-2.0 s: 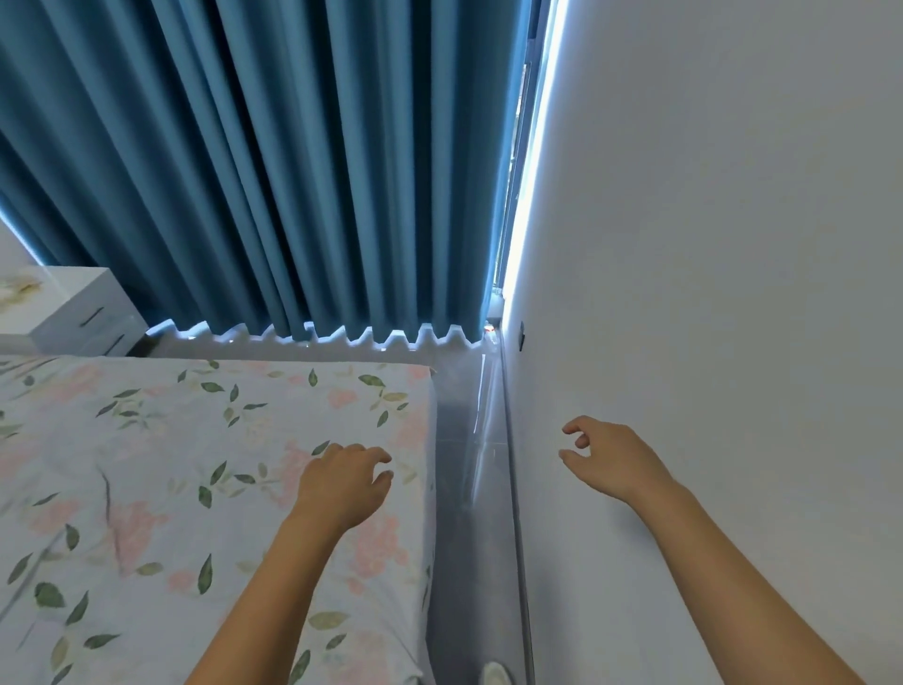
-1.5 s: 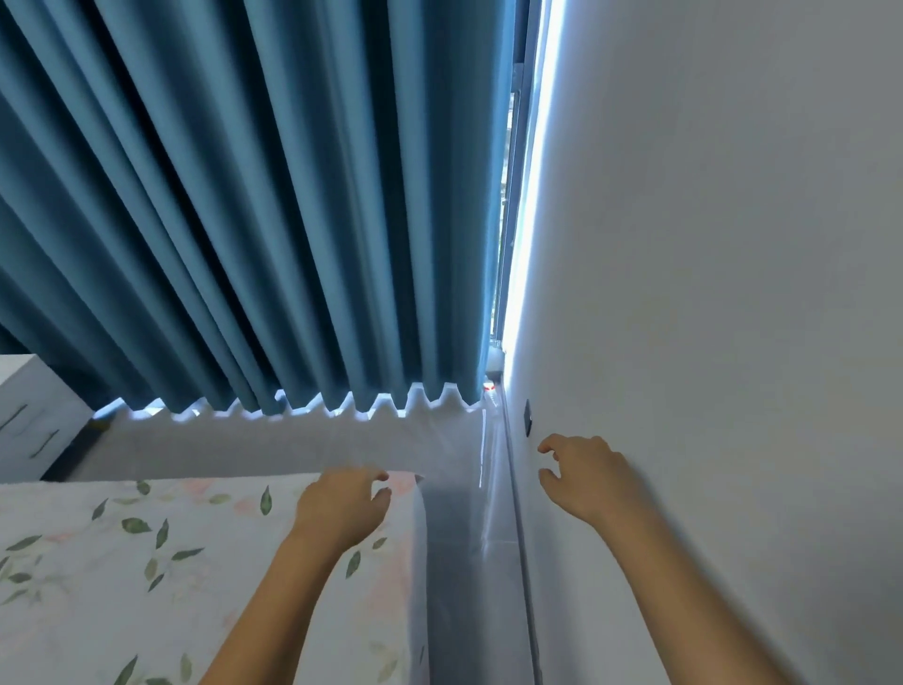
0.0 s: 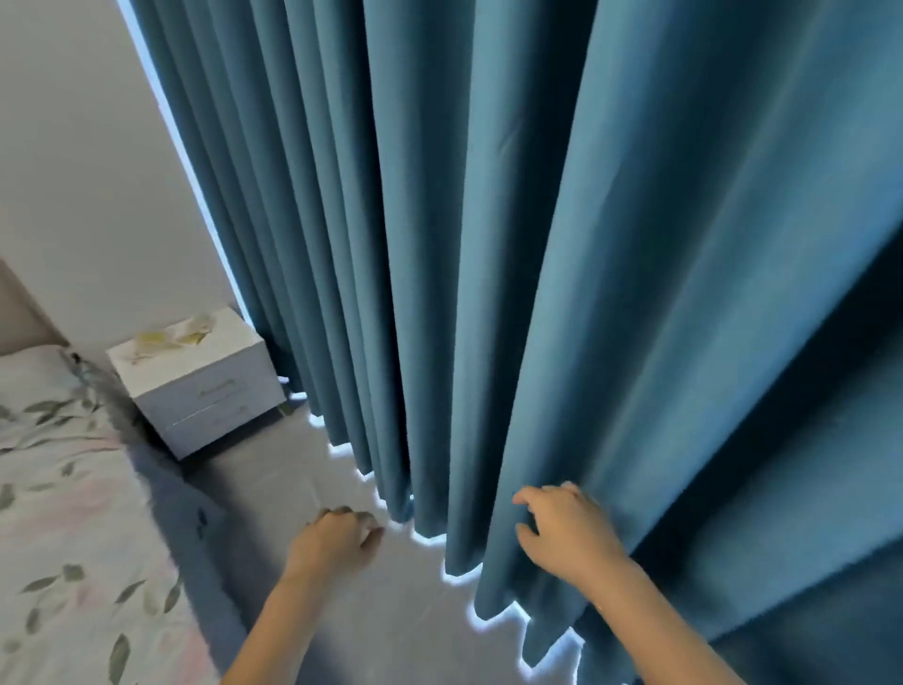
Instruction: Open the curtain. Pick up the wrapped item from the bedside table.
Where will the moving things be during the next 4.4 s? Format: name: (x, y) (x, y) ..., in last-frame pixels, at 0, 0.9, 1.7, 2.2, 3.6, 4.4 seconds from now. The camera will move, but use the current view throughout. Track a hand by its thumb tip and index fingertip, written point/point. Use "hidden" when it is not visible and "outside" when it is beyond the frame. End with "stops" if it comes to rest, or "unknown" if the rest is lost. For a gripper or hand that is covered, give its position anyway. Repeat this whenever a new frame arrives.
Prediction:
stack of yellow patterned packets: (188, 339) (188, 339) (188, 339) (188, 339) (161, 346) (148, 364)
left hand: (380, 520)/(380, 519) (133, 375)/(138, 388) (91, 305)/(97, 314) (79, 322)/(84, 329) (142, 322)/(146, 331) (131, 331)/(143, 342)
right hand: (520, 516)/(511, 493) (221, 331)/(227, 330) (177, 283)/(178, 287) (166, 307)/(166, 312) (140, 327)/(137, 329) (147, 335)/(147, 340)

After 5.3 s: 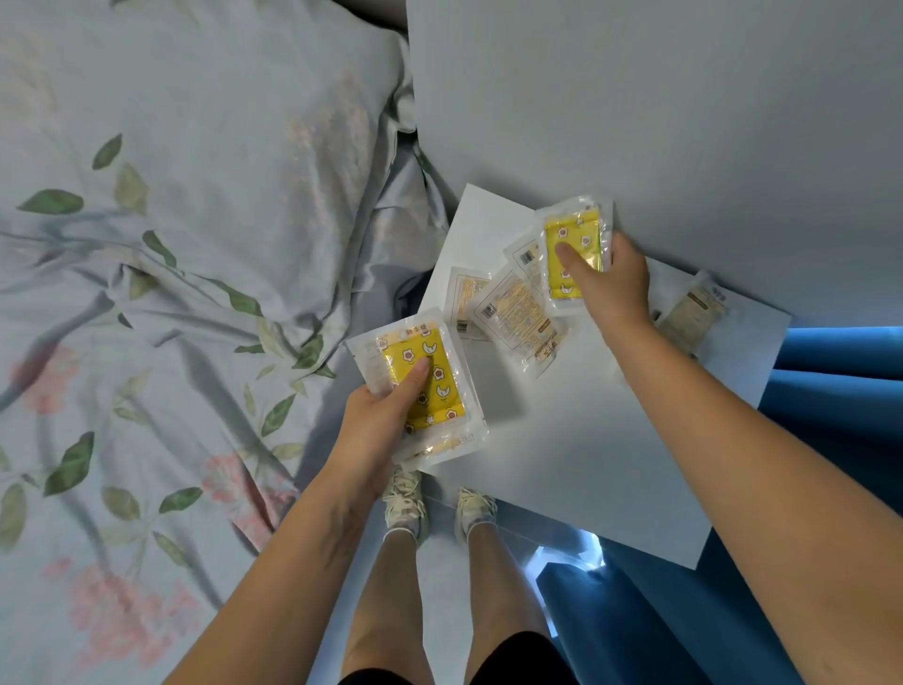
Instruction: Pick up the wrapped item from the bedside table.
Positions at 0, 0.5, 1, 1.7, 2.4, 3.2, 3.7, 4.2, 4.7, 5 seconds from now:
stack of yellow patterned packets: (420, 384) (430, 375) (432, 417) outside hidden hidden hidden hidden hidden hidden
stack of yellow patterned packets: (574, 254) (541, 277) (593, 324) outside hidden hidden hidden hidden hidden hidden
left hand: (431, 362)/(437, 368) (440, 349)/(445, 351) (438, 395)/(459, 404) outside unknown
right hand: (558, 247)/(572, 248) (520, 274)/(561, 265) (575, 312)/(591, 299) outside unknown

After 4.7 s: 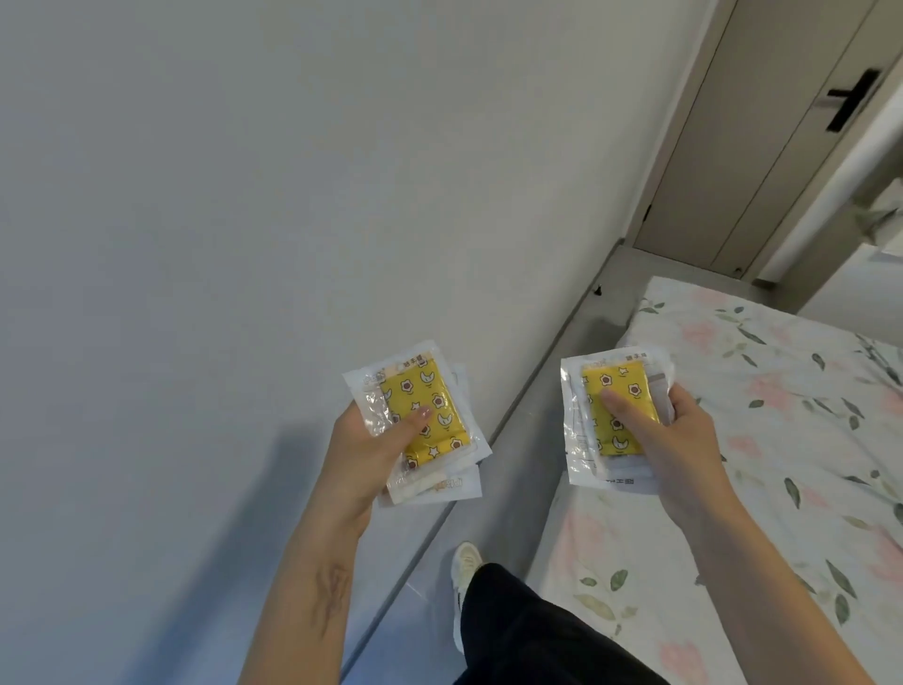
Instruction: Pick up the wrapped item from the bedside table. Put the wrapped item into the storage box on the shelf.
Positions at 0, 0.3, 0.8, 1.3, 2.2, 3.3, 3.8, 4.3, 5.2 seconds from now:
stack of yellow patterned packets: (422, 419) (430, 386) (494, 319) (558, 239) (622, 153) (669, 109) (733, 87) (778, 93) outside
stack of yellow patterned packets: (619, 414) (619, 391) (646, 331) (683, 236) (712, 158) (732, 116) (783, 97) (813, 101) outside
left hand: (430, 406)/(423, 387) (439, 373)/(435, 357) (501, 309)/(497, 297) (564, 233)/(562, 224) (627, 150)/(626, 144) (674, 104)/(673, 101) (738, 84)/(740, 80) (785, 90)/(787, 90) outside
right hand: (604, 386)/(618, 382) (604, 364)/(617, 360) (635, 309)/(646, 308) (679, 219)/(688, 218) (709, 146)/(716, 152) (731, 106)/(735, 110) (783, 89)/(787, 93) (816, 96)/(819, 99) outside

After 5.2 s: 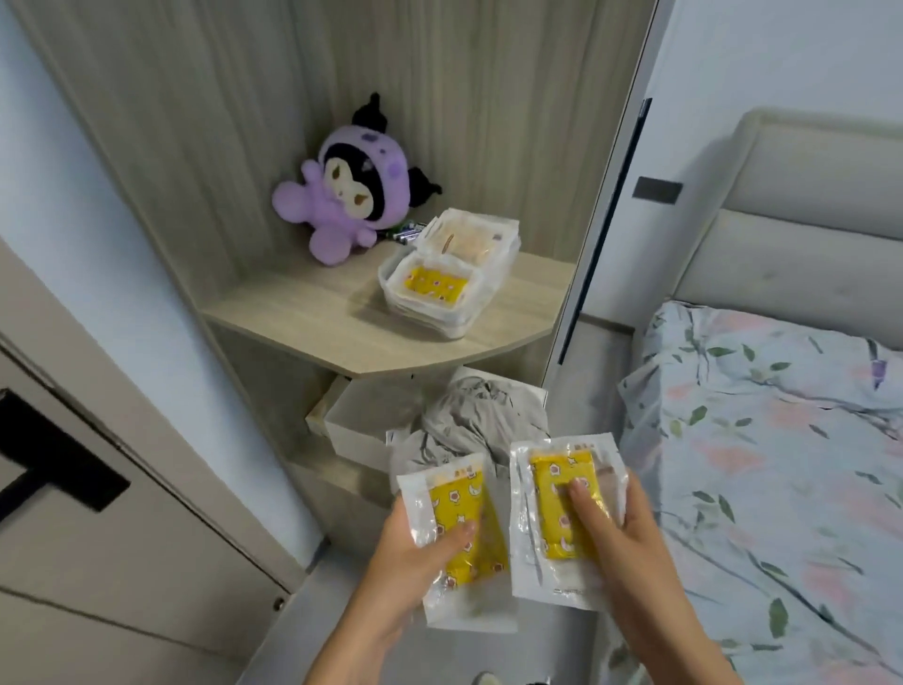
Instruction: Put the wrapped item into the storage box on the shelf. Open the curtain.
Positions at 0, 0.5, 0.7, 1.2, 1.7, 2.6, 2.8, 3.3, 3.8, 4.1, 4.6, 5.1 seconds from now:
stack of yellow patterned packets: (463, 537) (381, 331) (376, 267) (362, 308) (366, 297) (419, 252) (424, 257) (425, 259) (428, 263) (444, 256) hidden hidden
stack of yellow patterned packets: (569, 511) (429, 304) (384, 262) (364, 310) (368, 300) (423, 245) (427, 249) (427, 252) (429, 256) (444, 248) hidden hidden
left hand: (477, 539)/(461, 496) (400, 314)/(391, 311) (405, 273)/(387, 276) (385, 322)/(377, 321) (387, 310)/(382, 311) (418, 275)/(425, 227) (415, 266)/(430, 239) (414, 263)/(426, 260) (414, 272)/(417, 274) (448, 223)/(450, 231) (774, 402)/(771, 409) outside
right hand: (566, 491)/(575, 461) (423, 313)/(437, 291) (385, 272)/(410, 243) (362, 308)/(386, 285) (369, 303)/(383, 288) (429, 252)/(451, 246) (427, 249)/(434, 229) (438, 242)/(436, 236) (436, 242)/(434, 238) (531, 248)/(525, 243) (902, 586)/outside unknown

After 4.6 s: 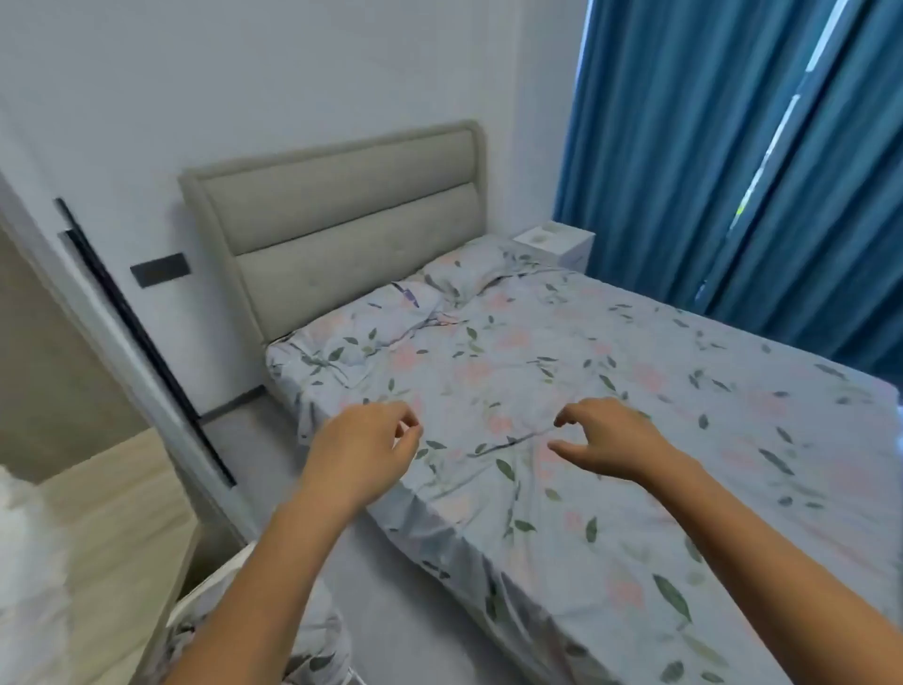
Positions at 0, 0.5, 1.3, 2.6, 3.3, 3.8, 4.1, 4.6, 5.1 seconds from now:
left hand: (425, 416)/(425, 416) (773, 666)/(746, 607) outside outside outside outside outside (856, 205)/(844, 207) (794, 188)/(784, 192)
right hand: (549, 441)/(555, 422) outside outside outside outside outside outside (897, 190)/(886, 194) (811, 176)/(799, 180)

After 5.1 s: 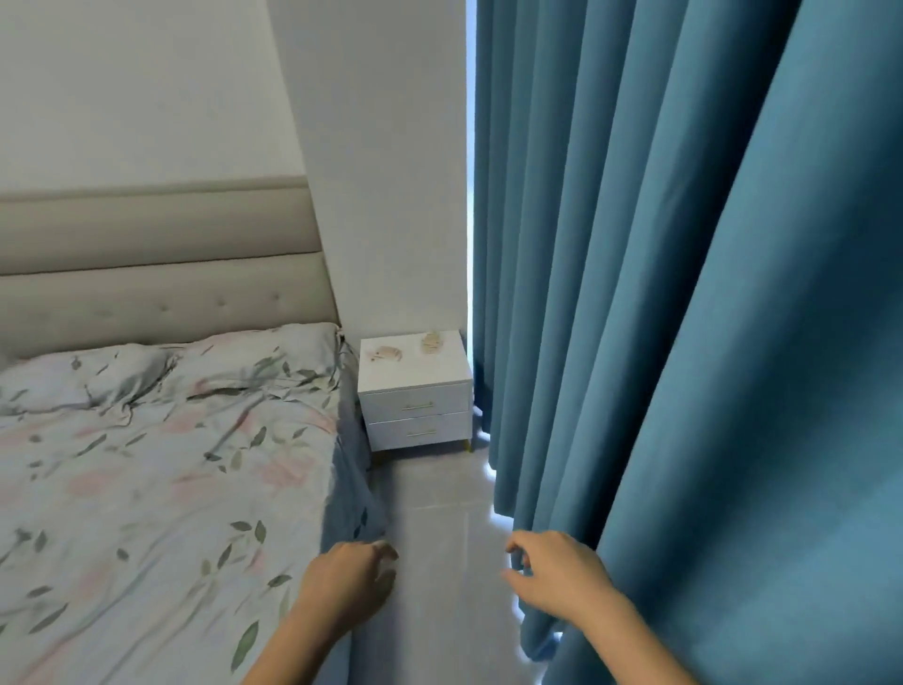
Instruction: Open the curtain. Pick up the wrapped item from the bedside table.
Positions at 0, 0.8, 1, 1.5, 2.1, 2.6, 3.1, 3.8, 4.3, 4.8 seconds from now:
left hand: (394, 568)/(402, 554) (324, 374)/(328, 379) (328, 351)/(332, 357) (363, 298)/(364, 302) (371, 327)/(371, 328) (366, 353)/(368, 352) (371, 354)/(374, 354) (384, 342)/(369, 361) (381, 342)/(378, 351) (375, 355)/(374, 349)
right hand: (505, 567)/(504, 547) (392, 357)/(394, 363) (391, 335)/(393, 340) (396, 294)/(399, 298) (414, 330)/(417, 324) (422, 336)/(438, 336) (422, 340)/(428, 336) (420, 348)/(439, 342) stops

